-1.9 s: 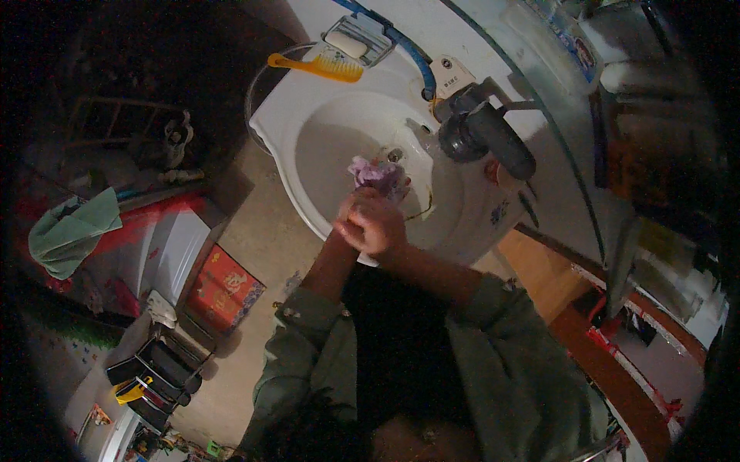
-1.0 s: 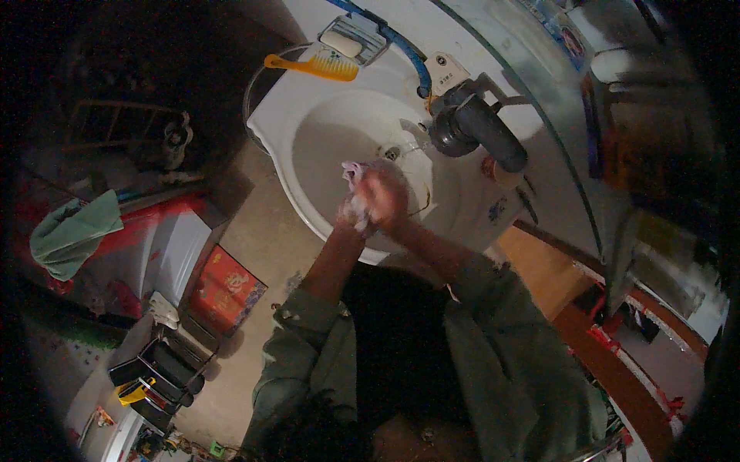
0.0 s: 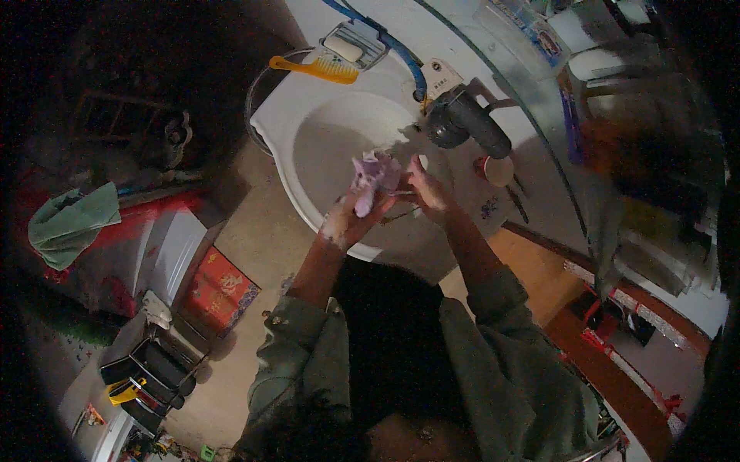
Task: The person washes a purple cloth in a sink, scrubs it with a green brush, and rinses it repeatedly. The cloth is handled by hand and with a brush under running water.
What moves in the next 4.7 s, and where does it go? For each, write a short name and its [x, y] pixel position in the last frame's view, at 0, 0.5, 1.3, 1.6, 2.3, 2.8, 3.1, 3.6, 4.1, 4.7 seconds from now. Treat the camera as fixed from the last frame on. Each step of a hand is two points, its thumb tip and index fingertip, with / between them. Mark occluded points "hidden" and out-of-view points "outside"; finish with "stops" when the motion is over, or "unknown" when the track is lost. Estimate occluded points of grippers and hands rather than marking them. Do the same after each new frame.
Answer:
purple cloth: [375, 179] [385, 181] [368, 178] [364, 185] [375, 195] [386, 177] [394, 168] [349, 181] [379, 182] [382, 202]
left hand: [389, 199]/[387, 175] [358, 181]/[375, 178] [311, 165]/[329, 151] [321, 161]/[343, 150] [373, 195]/[386, 182] [348, 180]/[354, 169] [320, 180]/[321, 168] [325, 161]/[349, 149] [334, 183]/[353, 174] [385, 186]/[387, 178]
right hand: [407, 166]/[393, 173] [400, 163]/[387, 159] [431, 193]/[433, 178] [427, 201]/[417, 193] [393, 170]/[395, 163] [428, 148]/[424, 142] [463, 149]/[463, 143] [414, 220]/[411, 203] [395, 144]/[400, 133] [363, 167]/[372, 167]

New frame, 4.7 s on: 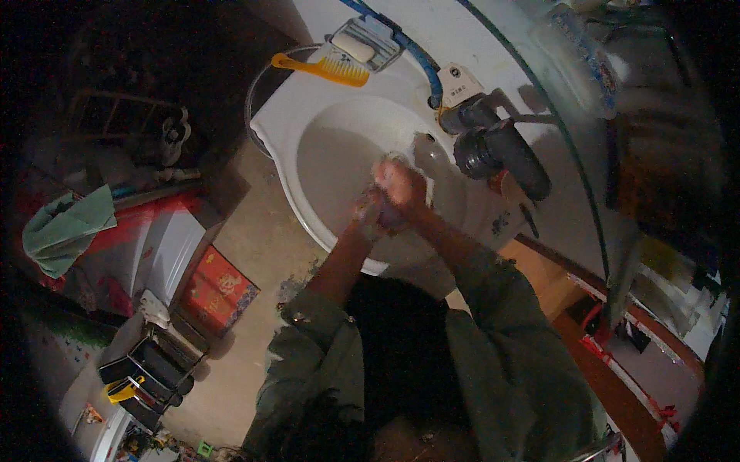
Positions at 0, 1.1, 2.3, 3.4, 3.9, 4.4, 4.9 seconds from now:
purple cloth: [387, 211] [382, 195] [371, 179] [378, 173] [386, 189] [393, 203] [386, 191]
left hand: [391, 193]/[393, 183] [393, 202]/[399, 180] [395, 208]/[399, 197] [390, 182]/[404, 175] [400, 212]/[399, 193] [388, 199]/[394, 195] [372, 182]/[383, 172]
right hand: [370, 176]/[379, 175] [375, 157]/[385, 160] [377, 176]/[381, 162] [388, 154]/[393, 162] [380, 163]/[384, 166] [382, 173]/[378, 165] [339, 227]/[353, 219]

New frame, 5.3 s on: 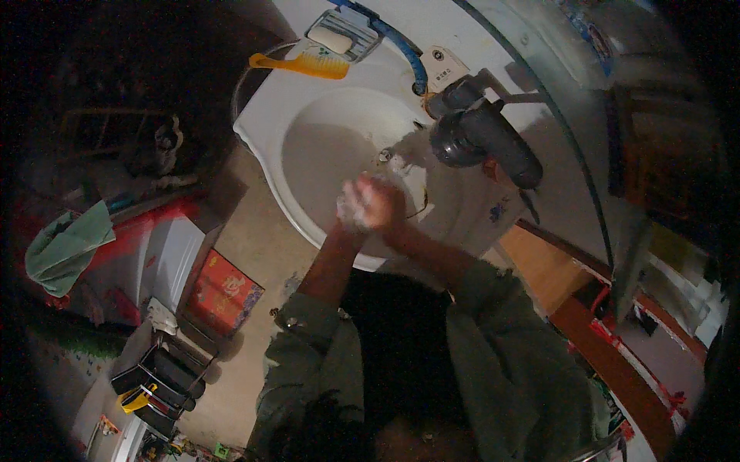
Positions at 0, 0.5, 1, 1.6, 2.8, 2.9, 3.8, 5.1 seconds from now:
purple cloth: [362, 204] [366, 189] [376, 204] [390, 178] [384, 184] [363, 196] [362, 186] [376, 207]
left hand: [365, 195]/[377, 181] [372, 197]/[377, 191] [356, 179]/[369, 181] [381, 190]/[379, 165] [370, 173]/[384, 167] [363, 172]/[377, 167] [356, 182]/[365, 169] [378, 201]/[389, 192]
right hand: [349, 188]/[360, 187] [344, 208]/[352, 202] [440, 155]/[465, 134] [390, 188]/[395, 173] [368, 170]/[372, 160] [356, 195]/[358, 177] [346, 204]/[348, 184] [370, 165]/[372, 156]

